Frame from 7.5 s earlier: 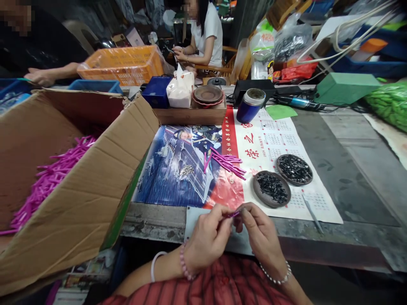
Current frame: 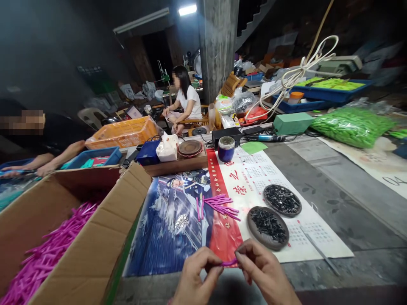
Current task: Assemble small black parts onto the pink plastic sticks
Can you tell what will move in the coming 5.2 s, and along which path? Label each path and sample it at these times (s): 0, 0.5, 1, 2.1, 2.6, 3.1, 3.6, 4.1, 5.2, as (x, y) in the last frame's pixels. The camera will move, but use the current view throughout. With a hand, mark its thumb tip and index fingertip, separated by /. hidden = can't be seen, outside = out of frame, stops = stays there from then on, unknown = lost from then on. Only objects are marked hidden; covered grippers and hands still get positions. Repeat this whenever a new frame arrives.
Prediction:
pink plastic stick: (228, 263) (221, 252) (220, 251) (219, 264) (216, 266) (227, 248) (226, 243) (221, 244) (233, 259)
small black part: hidden hidden hidden hidden hidden hidden (237, 243) hidden (241, 252)
left hand: (221, 263)/(221, 269) (220, 246)/(219, 244) (221, 238)/(217, 239) (223, 245)/(222, 245) (220, 247)/(220, 248) (238, 245)/(238, 245) (239, 241)/(233, 253) (230, 241)/(229, 250) (235, 260)/(236, 270)
right hand: (236, 251)/(236, 258) (234, 266)/(231, 271) unknown

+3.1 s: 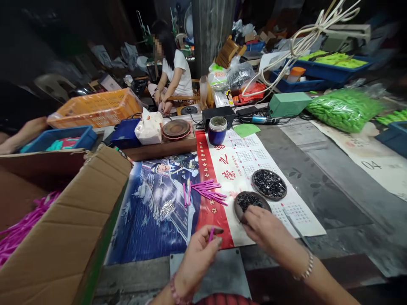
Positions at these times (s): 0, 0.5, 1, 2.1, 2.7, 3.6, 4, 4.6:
pink plastic stick: (211, 237) (211, 232) (205, 233) (217, 250) (219, 261) (219, 272) (218, 271) (214, 266)
small black part: hidden (222, 231) hidden (225, 242) (224, 260) hidden hidden hidden
left hand: (223, 235)/(223, 232) (224, 231)/(217, 240) (215, 230)/(213, 236) (219, 252)/(219, 260) (218, 265)/(216, 271) (214, 278)/(217, 281) (213, 278)/(215, 286) (209, 279)/(214, 268)
right hand: (243, 221)/(244, 226) (225, 230)/(224, 236) (216, 232)/(214, 233) (227, 241)/(229, 253) (224, 253)/(227, 264) (221, 274)/(218, 275) (224, 265)/(231, 279) (216, 264)/(227, 278)

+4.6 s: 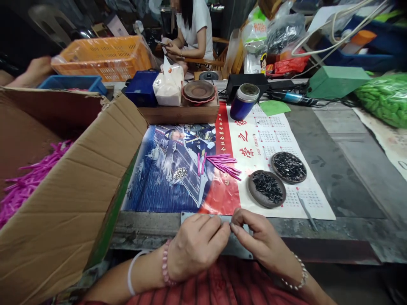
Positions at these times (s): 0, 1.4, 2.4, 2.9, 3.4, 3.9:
pink plastic stick: (230, 225) (170, 211) (200, 200) (206, 196) (209, 198) (215, 200)
left hand: (227, 233)/(230, 226) (170, 209)/(174, 211) (204, 200)/(202, 200) (210, 196)/(206, 196) (211, 204)/(208, 199) (216, 207)/(214, 206)
right hand: (232, 223)/(241, 235) (186, 182)/(184, 186) (215, 204)/(207, 199) (217, 199)/(215, 201) (213, 200)/(211, 201) (220, 202)/(217, 203)

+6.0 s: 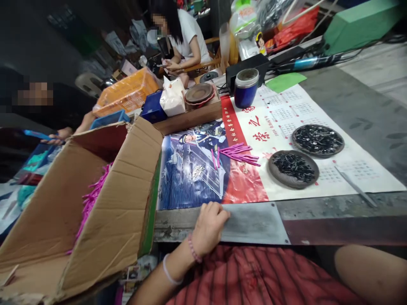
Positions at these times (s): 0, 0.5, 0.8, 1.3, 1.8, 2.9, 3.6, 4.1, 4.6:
pink plastic stick: hidden hidden hidden (235, 193) hidden hidden hidden (233, 205) (235, 209)
left hand: (221, 216)/(230, 218) (221, 218)/(230, 220) (217, 213)/(226, 215) (238, 199)/(236, 195) (239, 201)/(239, 195) (238, 207)/(241, 203) (232, 205)/(238, 205) (231, 212)/(235, 205) (232, 217)/(238, 211)

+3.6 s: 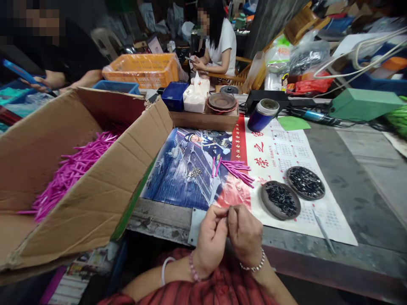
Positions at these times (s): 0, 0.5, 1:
left hand: (228, 216)/(232, 216) (223, 221)/(229, 216) (222, 226)/(229, 222)
right hand: (230, 209)/(230, 222) (240, 207)/(234, 213) (229, 214)/(231, 222)

